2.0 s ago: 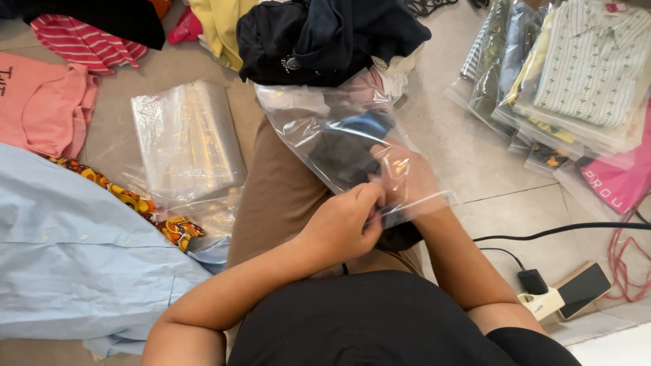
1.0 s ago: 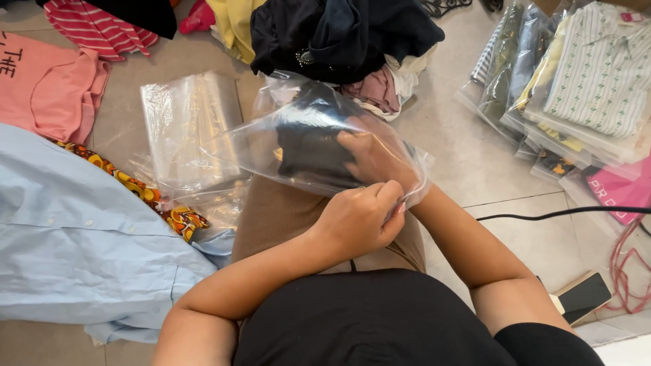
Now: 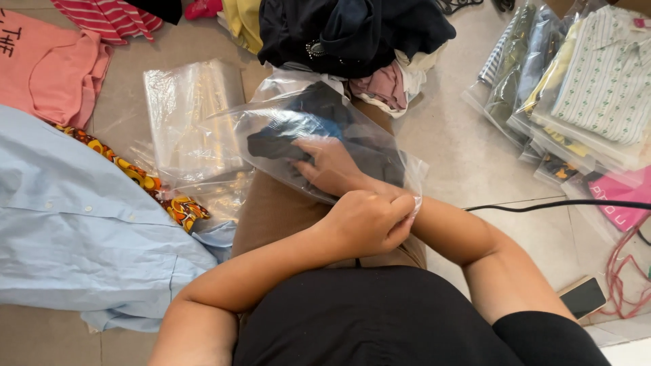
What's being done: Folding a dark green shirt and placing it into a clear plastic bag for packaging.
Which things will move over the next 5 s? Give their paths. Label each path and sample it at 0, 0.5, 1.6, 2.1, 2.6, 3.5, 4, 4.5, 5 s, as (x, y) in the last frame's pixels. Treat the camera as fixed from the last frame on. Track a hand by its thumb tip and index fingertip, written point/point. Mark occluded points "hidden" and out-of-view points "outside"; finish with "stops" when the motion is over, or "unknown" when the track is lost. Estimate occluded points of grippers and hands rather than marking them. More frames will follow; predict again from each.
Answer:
dark green folded shirt: (323, 140) (323, 154) (326, 151) (321, 148) (315, 147) (312, 151) (308, 146) (302, 157) (317, 166)
clear plastic zip bag: (323, 142) (326, 161) (330, 157) (322, 152) (315, 152) (313, 154) (312, 151) (305, 157) (317, 166)
left hand: (410, 214)/(398, 213) (245, 77)/(236, 97) (283, 137)/(283, 131) (191, 118)/(252, 120) (240, 149)/(244, 147) (225, 132)/(241, 131) (248, 146)/(258, 139) (235, 165)/(249, 153) (196, 109)/(219, 135)
right hand: (293, 165)/(296, 147) (294, 180)/(278, 155) (305, 210)/(284, 176) (289, 207)/(264, 169) (281, 200)/(259, 164) (330, 217)/(303, 199) (315, 218)/(289, 192) (364, 165)/(363, 131) (377, 144)/(389, 129)

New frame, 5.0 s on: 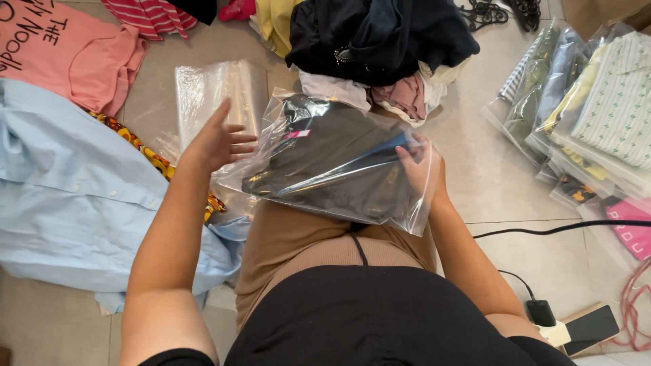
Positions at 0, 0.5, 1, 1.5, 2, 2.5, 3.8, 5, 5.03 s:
dark green folded shirt: (334, 163) (348, 158) (348, 174) (344, 167) (331, 161) (315, 169) (320, 149) (332, 157) (330, 157)
clear plastic zip bag: (334, 163) (348, 158) (345, 173) (340, 164) (329, 161) (318, 169) (325, 150) (332, 157) (332, 157)
left hand: (222, 94)/(240, 123) (309, 108)/(301, 101) (284, 106)/(283, 112) (292, 128)/(287, 123) (274, 134)/(282, 118) (221, 134)/(269, 131) (256, 152)/(254, 140) (266, 115)/(258, 99) (248, 104)/(242, 96)
right hand: (396, 146)/(409, 132) (418, 130)/(423, 133) (401, 156)/(422, 138) (394, 172)/(403, 149) (386, 168)/(376, 165) (363, 163)/(362, 163) (413, 119)/(429, 100) (384, 161)/(407, 133) (390, 158)/(414, 134)

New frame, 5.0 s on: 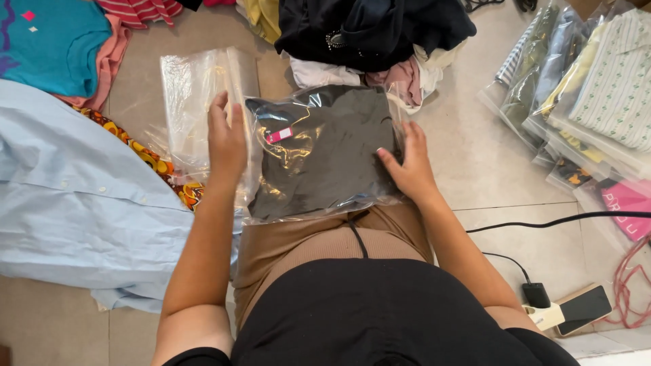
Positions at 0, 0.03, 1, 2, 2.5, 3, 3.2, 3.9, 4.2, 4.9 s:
dark green folded shirt: (323, 153) (323, 153) (324, 153) (330, 150) (326, 154) (323, 161) (325, 165) (327, 160) (339, 161) (331, 144)
clear plastic zip bag: (323, 153) (325, 153) (328, 153) (333, 150) (332, 156) (327, 161) (330, 165) (331, 161) (341, 159) (331, 141)
left hand: (253, 113)/(245, 97) (235, 103)/(228, 94) (249, 120)/(250, 124) (246, 119)/(254, 135) (264, 147)/(258, 131) (275, 165)/(235, 126) (265, 146)/(204, 101) (306, 94)/(285, 91) (276, 137)/(271, 136) (285, 142)/(254, 124)
right hand: (377, 154)/(399, 125) (382, 150)/(406, 125) (407, 138)/(416, 123) (413, 148)/(415, 145) (407, 172)/(411, 170) (408, 162)/(409, 161) (406, 151)/(406, 151) (405, 162)/(406, 154) (424, 141)/(424, 133) (362, 56)/(357, 51)

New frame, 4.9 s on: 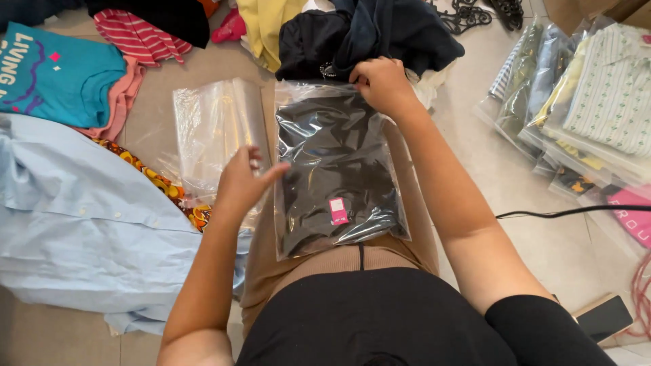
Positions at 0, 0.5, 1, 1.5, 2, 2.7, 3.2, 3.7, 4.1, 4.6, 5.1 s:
dark green folded shirt: (336, 171) (336, 180) (340, 179) (340, 181) (340, 180) (340, 182) (335, 185) (339, 179) (344, 189) (341, 186) (336, 179)
clear plastic zip bag: (336, 168) (336, 176) (339, 172) (340, 176) (340, 174) (340, 175) (335, 181) (338, 175) (344, 185) (341, 183) (336, 176)
left hand: (291, 171)/(262, 155) (291, 93)/(289, 93) (304, 105)/(293, 102) (298, 111)/(293, 115) (305, 124)/(297, 121) (301, 127)/(290, 120) (278, 106)/(273, 105) (281, 98)/(281, 95) (304, 113)/(302, 110) (302, 117)/(301, 114) (303, 117)/(302, 117)
right hand: (360, 89)/(355, 85) (330, 101)/(328, 84) (317, 107)/(313, 83) (321, 142)/(319, 115) (375, 124)/(382, 125) (376, 124)/(382, 125) (364, 95)/(368, 96) (385, 91)/(394, 87) (306, 113)/(309, 106) (307, 116)/(310, 113) (308, 115)/(311, 116)

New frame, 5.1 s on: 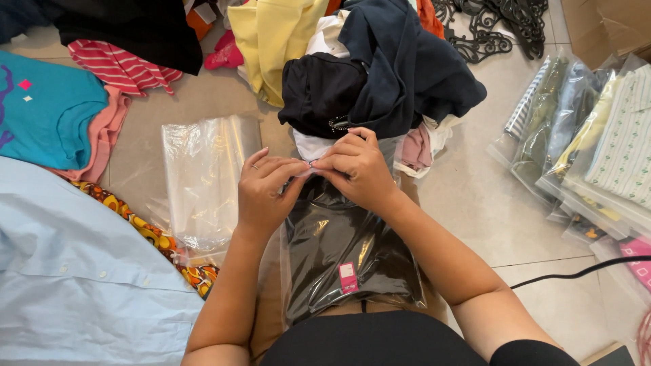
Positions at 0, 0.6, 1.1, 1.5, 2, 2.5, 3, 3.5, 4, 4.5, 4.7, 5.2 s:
left hand: (309, 169)/(308, 169) (311, 169)/(310, 173) (314, 170)/(313, 169) (313, 170)/(312, 166) (328, 153)/(317, 155) (326, 154)/(322, 160) (323, 156)/(320, 161) (323, 155)/(321, 157) stops
right hand: (315, 166)/(318, 167) (314, 166)/(317, 169) (315, 165)/(322, 170) (329, 162)/(337, 163) (326, 156)/(334, 159) (337, 153)/(340, 153) (341, 152)/(343, 155) (352, 148)/(354, 150) (349, 150)/(353, 152) (355, 149)/(359, 153) (357, 149)/(359, 153) (365, 147)/(367, 152)

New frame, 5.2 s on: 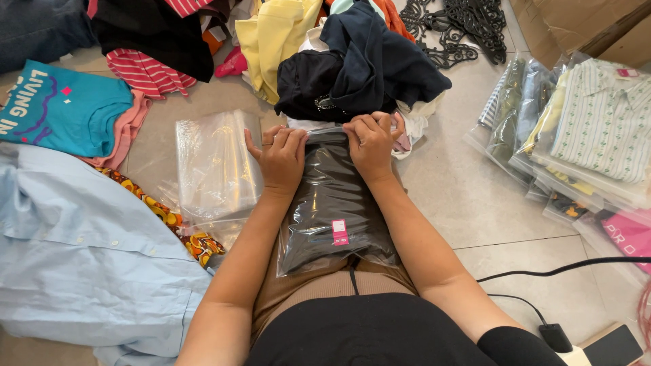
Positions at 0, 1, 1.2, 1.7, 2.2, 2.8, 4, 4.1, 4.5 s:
right hand: (341, 123)/(344, 127) (351, 119)/(352, 121) (354, 119)/(356, 121) (357, 119)/(359, 119) (357, 119)/(359, 121) (362, 127)/(365, 128) (366, 126)/(370, 125) (366, 125)/(369, 126) (373, 123)/(378, 124)

